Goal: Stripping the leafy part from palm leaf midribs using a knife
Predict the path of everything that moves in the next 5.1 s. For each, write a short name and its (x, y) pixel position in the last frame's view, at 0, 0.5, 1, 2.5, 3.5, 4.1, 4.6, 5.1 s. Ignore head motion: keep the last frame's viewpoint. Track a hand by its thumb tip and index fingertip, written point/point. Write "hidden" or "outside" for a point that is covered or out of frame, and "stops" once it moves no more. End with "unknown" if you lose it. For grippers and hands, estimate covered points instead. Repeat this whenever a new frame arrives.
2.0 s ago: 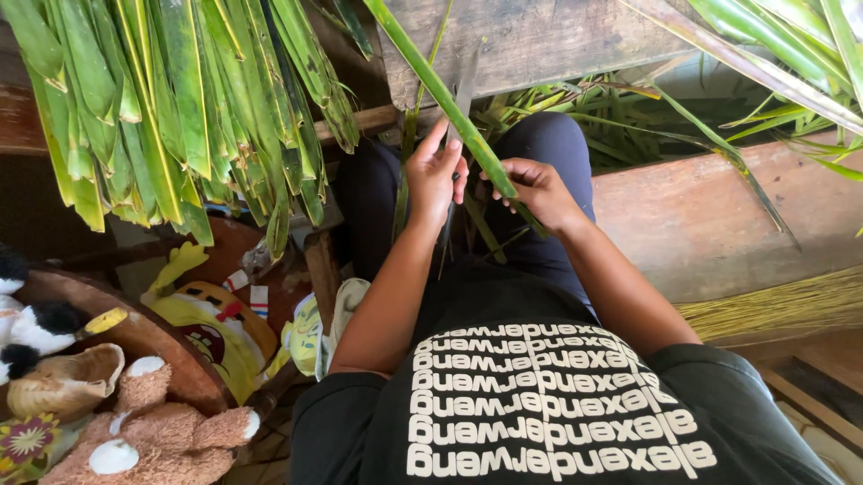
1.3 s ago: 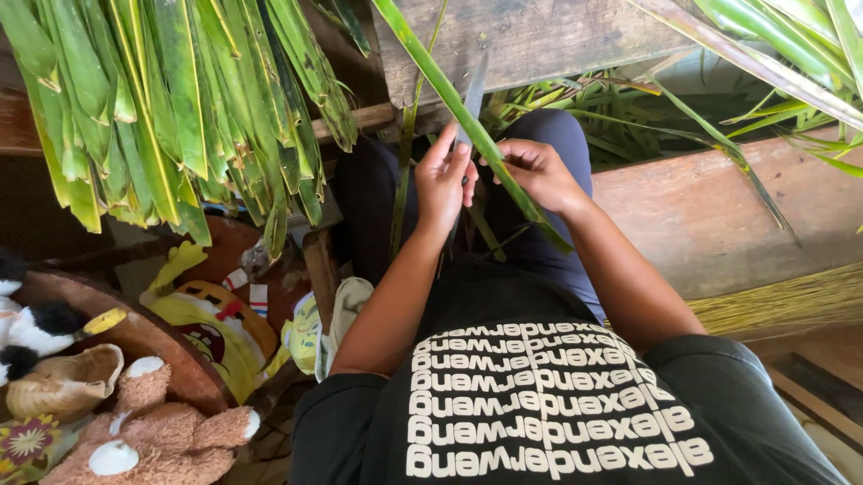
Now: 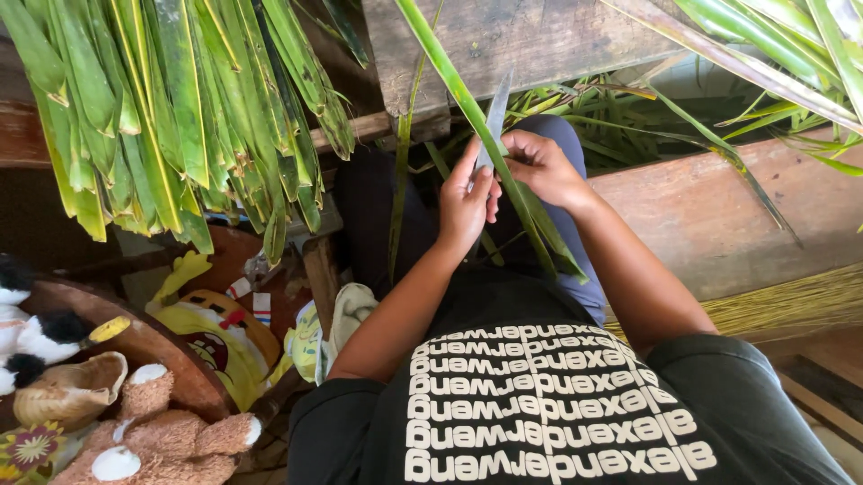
kitchen knife with black handle: (487, 148) (488, 149) (481, 146) (493, 147) (472, 139) (474, 142) (457, 138) (466, 136)
green palm leaflet with thin midrib: (485, 137) (489, 138) (496, 146) (501, 148) (502, 154) (498, 156) (487, 144) (489, 147)
left hand: (488, 170)/(478, 138) (489, 170)/(478, 137) (483, 163)/(470, 130) (495, 165)/(480, 131) (475, 154)/(458, 124) (476, 160)/(460, 128) (460, 149)/(441, 115) (465, 155)/(454, 120)
right hand: (497, 168)/(489, 159) (505, 165)/(495, 156) (517, 173)/(511, 168) (515, 168)/(510, 161) (515, 164)/(508, 160) (495, 146)/(488, 144) (495, 161)/(488, 148) (475, 125)/(473, 122)

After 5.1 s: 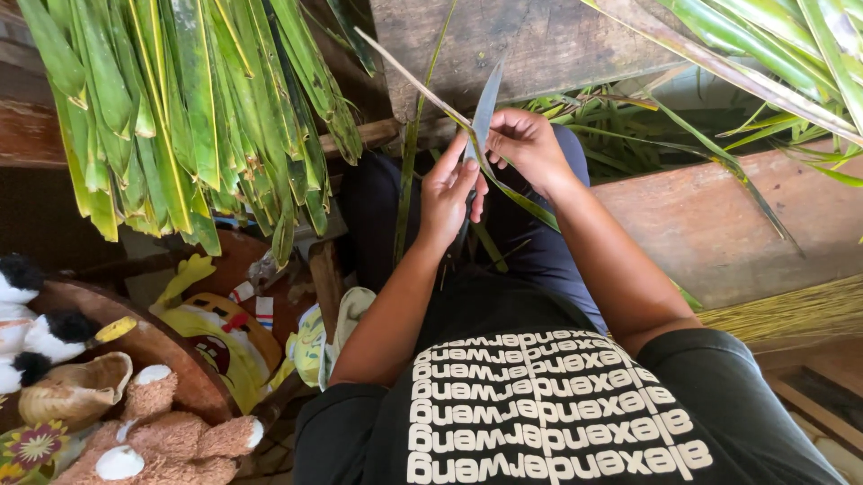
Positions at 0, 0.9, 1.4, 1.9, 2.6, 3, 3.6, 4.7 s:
kitchen knife with black handle: (473, 145) (468, 149) (479, 152) (484, 156) (410, 185) (416, 198) (462, 179) (484, 149)
green palm leaflet with thin midrib: (496, 156) (496, 159) (510, 163) (522, 168) (548, 198) (552, 206) (601, 218) (562, 204)
left hand: (472, 164)/(462, 129) (466, 166)/(458, 129) (469, 175)/(469, 138) (467, 182)/(473, 148) (383, 222)/(399, 181) (376, 234)/(403, 180) (433, 200)/(449, 160) (474, 164)/(483, 158)
right hand: (483, 135)/(481, 132) (476, 139)/(476, 137) (487, 141)/(487, 139) (497, 156)/(505, 161) (493, 151)/(490, 151) (491, 147)/(489, 139) (505, 157)/(506, 129) (579, 218)/(575, 208)

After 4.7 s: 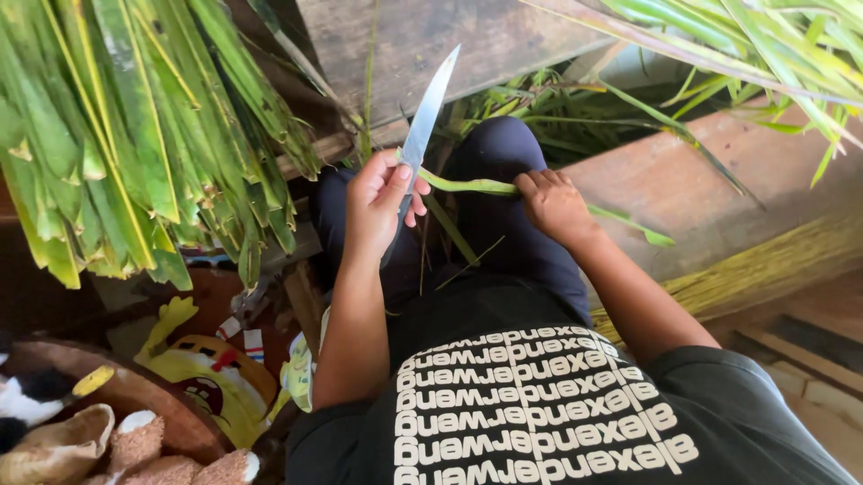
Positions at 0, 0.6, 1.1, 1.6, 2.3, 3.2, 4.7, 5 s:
kitchen knife with black handle: (414, 151) (287, 157) (344, 143) (397, 155) (419, 167) (410, 157) (382, 139) (359, 136)
green palm leaflet with thin midrib: (506, 189) (392, 86) (315, 133) (351, 140) (377, 130) (370, 141) stops
left hand: (406, 168)/(415, 160) (295, 180)/(223, 155) (346, 161)/(325, 125) (392, 175)/(385, 144) (413, 186)/(400, 139) (405, 172)/(400, 136) (383, 159)/(369, 131) (360, 151)/(346, 124)
right hand: (529, 198)/(524, 189) (410, 106)/(412, 109) (389, 138)/(387, 134) (418, 160)/(421, 167) (434, 154)/(433, 164) (418, 152)/(413, 148) (408, 156)/(387, 143) (425, 158)/(410, 159)

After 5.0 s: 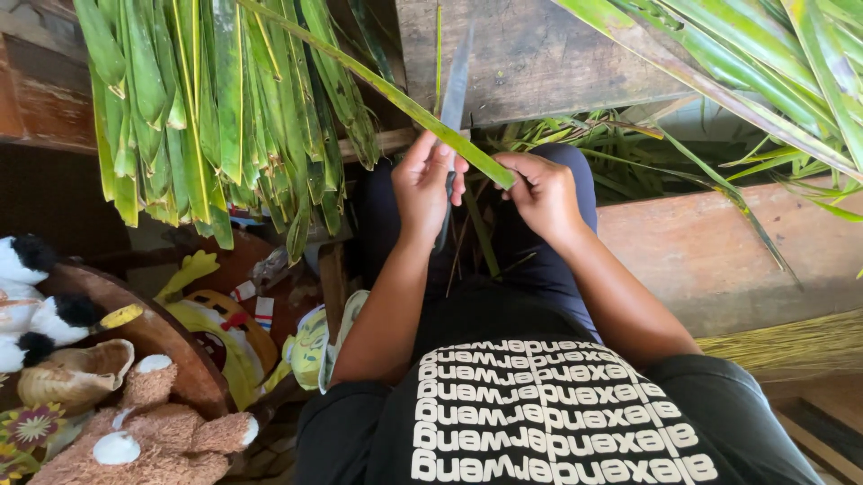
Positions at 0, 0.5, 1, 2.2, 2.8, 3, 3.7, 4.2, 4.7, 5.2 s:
kitchen knife with black handle: (449, 132) (485, 136) (463, 134) (469, 141) (449, 134) (460, 136) (444, 130) (368, 119) (406, 111) (498, 148)
green palm leaflet with thin midrib: (452, 139) (476, 150) (484, 161) (487, 165) (479, 163) (476, 160) (478, 163) (516, 155) (522, 137) (515, 160)
narrow green leaf strip: hidden hidden hidden hidden hidden hidden hidden (442, 248) (463, 248) (433, 232)
left hand: (445, 147)/(440, 118) (476, 163)/(473, 132) (459, 151)/(453, 120) (465, 160)/(459, 130) (446, 149)/(438, 116) (458, 156)/(451, 124) (442, 149)/(434, 120) (371, 140)/(326, 106) (393, 141)/(386, 101) (485, 164)/(485, 134)
right hand: (507, 169)/(492, 166) (502, 160)/(493, 155) (522, 173)/(516, 175) (482, 161)/(477, 154) (485, 167)/(479, 160) (465, 158)/(460, 148) (484, 165)/(479, 161) (513, 154)/(508, 151) (522, 135)/(515, 133) (514, 162)/(510, 160)

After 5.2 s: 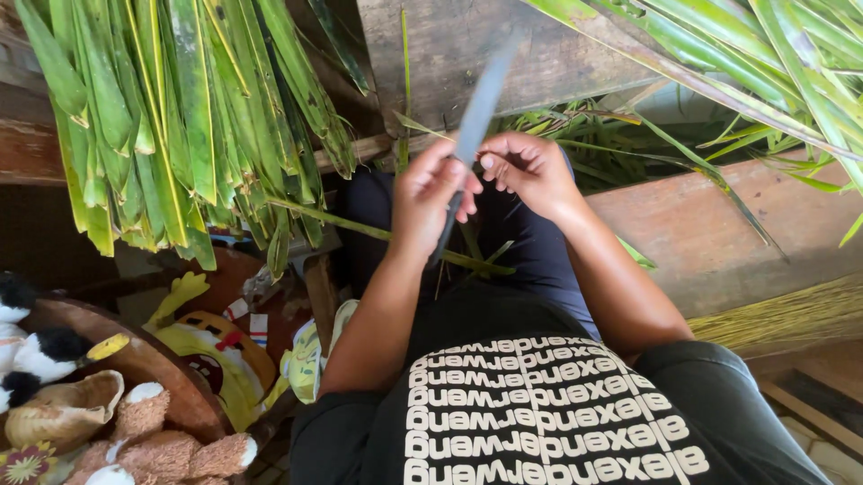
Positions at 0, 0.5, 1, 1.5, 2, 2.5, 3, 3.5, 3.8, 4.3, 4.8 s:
kitchen knife with black handle: (467, 148) (462, 149) (380, 131) (430, 145) (356, 137) (469, 171) (458, 171) (477, 176) (472, 166) (470, 164) (464, 164)
green palm leaflet with thin midrib: (485, 159) (490, 159) (454, 167) (440, 152) (397, 150) (405, 137) (412, 132) (413, 134) (405, 141) (421, 134) (420, 136)
left hand: (455, 165)/(453, 136) (458, 168)/(443, 127) (379, 143)/(369, 114) (427, 160)/(422, 132) (357, 149)/(349, 124) (460, 185)/(467, 160) (454, 183)/(446, 138) (465, 197)/(462, 154) (461, 184)/(460, 154) (461, 180)/(461, 156) (457, 181)/(454, 155)
right hand: (486, 161)/(481, 159) (503, 170)/(497, 168) (499, 200)/(494, 200) (491, 181)/(485, 177) (501, 194)/(497, 190) (484, 188)/(479, 196) (484, 173)/(485, 169) (486, 171)/(487, 179) (478, 171)/(477, 169) (480, 177)/(477, 179) (479, 178)/(472, 175)

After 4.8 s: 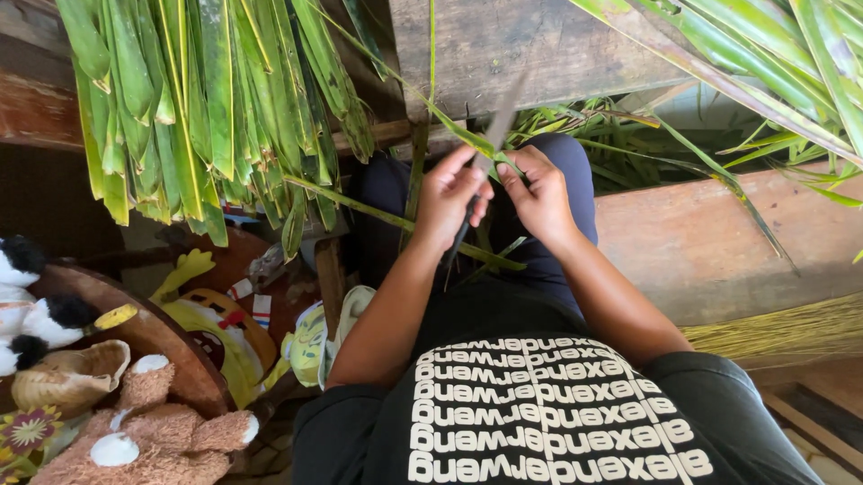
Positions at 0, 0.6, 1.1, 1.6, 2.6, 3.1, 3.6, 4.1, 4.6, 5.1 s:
kitchen knife with black handle: (487, 154) (435, 135) (470, 138) (422, 127) (400, 119) (361, 123) (372, 134) (359, 141) (368, 142) (424, 126)
green palm leaflet with thin midrib: (445, 121) (416, 133) (436, 126) (409, 133) (380, 125) (360, 109) (338, 127) (322, 131) (260, 124) (373, 109)
narrow green leaf strip: (399, 222) (399, 222) (399, 222) (399, 222) (399, 222) (399, 222) (399, 222) (398, 201) (415, 200) (439, 215)
left hand: (478, 170)/(477, 143) (432, 145)/(426, 120) (464, 159)/(463, 132) (417, 146)/(420, 125) (397, 137)/(402, 122) (360, 136)/(355, 110) (386, 150)/(384, 138) (371, 158)/(367, 153) (377, 155)/(375, 161) (433, 141)/(428, 150)
right hand: (502, 168)/(495, 165) (491, 191)/(480, 185) (476, 180)/(461, 163) (488, 197)/(473, 188) (498, 200)/(480, 187) (515, 196)/(496, 185) (453, 234)/(447, 178) (450, 221)/(425, 190) (446, 166)/(432, 157) (474, 214)/(472, 154)

